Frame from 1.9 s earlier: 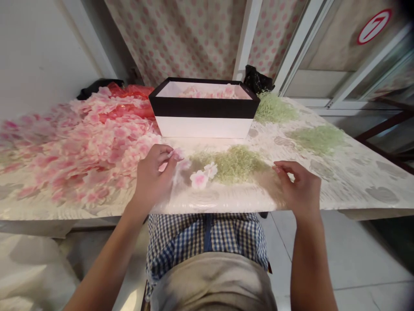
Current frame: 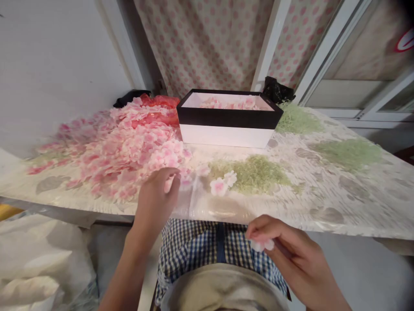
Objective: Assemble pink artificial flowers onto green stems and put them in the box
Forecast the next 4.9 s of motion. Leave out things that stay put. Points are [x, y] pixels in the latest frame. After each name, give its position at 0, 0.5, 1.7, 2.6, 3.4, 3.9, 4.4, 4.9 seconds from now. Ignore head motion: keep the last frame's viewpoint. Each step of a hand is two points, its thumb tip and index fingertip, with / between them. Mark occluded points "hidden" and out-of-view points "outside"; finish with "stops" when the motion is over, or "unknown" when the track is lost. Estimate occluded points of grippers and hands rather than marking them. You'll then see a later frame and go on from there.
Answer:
pink flower sprig on green stem: [223, 184] [223, 184] [223, 184] [223, 184] [244, 278] [244, 284] [247, 285] [257, 290]
pink fabric blossom: [261, 244] [260, 245] [246, 244] [248, 243] [264, 273] [265, 281] [263, 280] [271, 288]
pink fabric blossom: hidden [179, 171] [245, 231] hidden hidden hidden hidden hidden
left hand: [179, 177]/[182, 175] [179, 173]/[181, 162] [233, 238]/[239, 240] [214, 179]/[218, 182] [250, 255]/[257, 267] [246, 259]/[249, 275] [251, 262]/[245, 276] [258, 268]/[262, 279]
right hand: [262, 238]/[255, 248] [259, 237]/[249, 244] [246, 242]/[252, 251] [250, 240]/[245, 245] [262, 258]/[260, 270] [263, 262]/[258, 277] [263, 258]/[260, 281] [273, 266]/[274, 293]

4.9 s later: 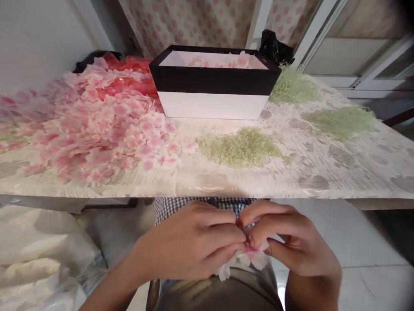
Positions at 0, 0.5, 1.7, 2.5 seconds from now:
pink flower sprig on green stem: [241, 258] [241, 264] [242, 206] [205, 53]
left hand: [243, 240]/[246, 248] [242, 244]/[241, 254] [236, 216]/[241, 217] [196, 46]/[198, 55]
right hand: [258, 235]/[257, 260] [269, 236]/[258, 263] [248, 212]/[248, 215] [288, 174]/[288, 165]

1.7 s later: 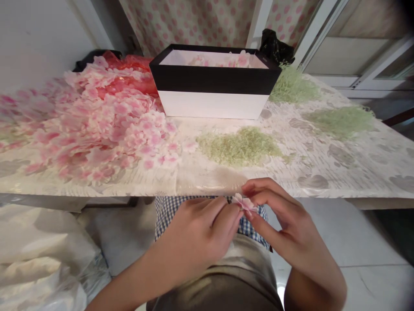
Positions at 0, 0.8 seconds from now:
pink flower sprig on green stem: [242, 205] [205, 51]
left hand: [236, 215]/[240, 216] [196, 45]/[198, 54]
right hand: [248, 211]/[248, 213] [288, 173]/[288, 164]

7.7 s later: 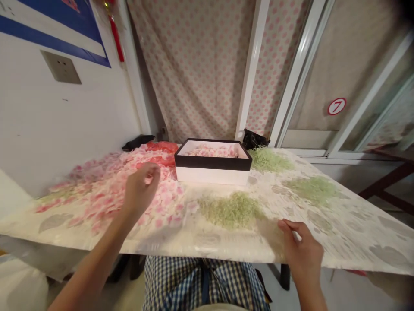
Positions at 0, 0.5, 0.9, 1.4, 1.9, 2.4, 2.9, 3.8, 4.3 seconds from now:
pale pink fabric blossom: hidden hidden hidden [161, 168] [156, 166] [161, 165] [176, 185] [228, 258] [235, 271]
left hand: [165, 174]/[163, 169] [172, 171]/[171, 170] [161, 166]/[159, 170] [163, 167]/[160, 168] [159, 163]/[152, 166] [163, 165]/[157, 166] unknown
right hand: [282, 221]/[283, 225] [281, 222]/[281, 225] [280, 222]/[283, 223] [283, 222]/[288, 225] [285, 221]/[289, 226] [290, 222]/[291, 224] [289, 222]/[287, 216] [234, 266]/[236, 274] [240, 266]/[240, 271]

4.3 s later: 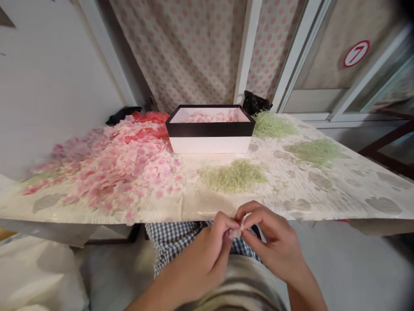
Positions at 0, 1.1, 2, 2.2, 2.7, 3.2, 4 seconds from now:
pale pink fabric blossom: [237, 231] [240, 227] [235, 231] [259, 206] [304, 189] stops
thin green plastic stem: hidden hidden hidden hidden [208, 163] [213, 147] [216, 146]
left hand: [230, 233]/[238, 233] [183, 191]/[186, 195] [223, 231]/[229, 236] [222, 226]/[228, 231] [207, 163]/[207, 167] [209, 146]/[210, 150] [209, 144]/[208, 145]
right hand: [242, 226]/[243, 231] [244, 224]/[238, 229] [235, 228]/[230, 228] [263, 208]/[260, 205] [305, 192]/[305, 188] stops

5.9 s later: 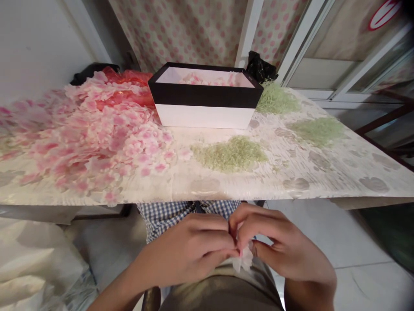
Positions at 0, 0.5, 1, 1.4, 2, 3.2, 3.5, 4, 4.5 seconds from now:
pale pink fabric blossom: [243, 258] [243, 199] [244, 212] [171, 221] hidden hidden hidden hidden hidden
thin green plastic stem: [235, 248] [228, 197] [238, 238] [161, 228] hidden [216, 219] [218, 230] [212, 242] hidden
pale pink fabric blossom: hidden hidden hidden hidden [107, 200] [221, 211] [220, 215] [216, 221] [226, 209]
left hand: [237, 248]/[239, 264] [220, 215]/[235, 206] [230, 233]/[233, 235] [149, 216]/[150, 218] [113, 198]/[111, 204] [206, 221]/[221, 224] [207, 225]/[218, 229] [206, 221]/[211, 223] [155, 174]/[157, 173]
right hand: [244, 239]/[244, 260] [243, 198]/[251, 202] [241, 215]/[248, 216] [256, 168]/[258, 167] [256, 167]/[257, 172] [230, 220]/[227, 230] [225, 220]/[224, 227] [227, 214]/[220, 216] [227, 209]/[222, 200]

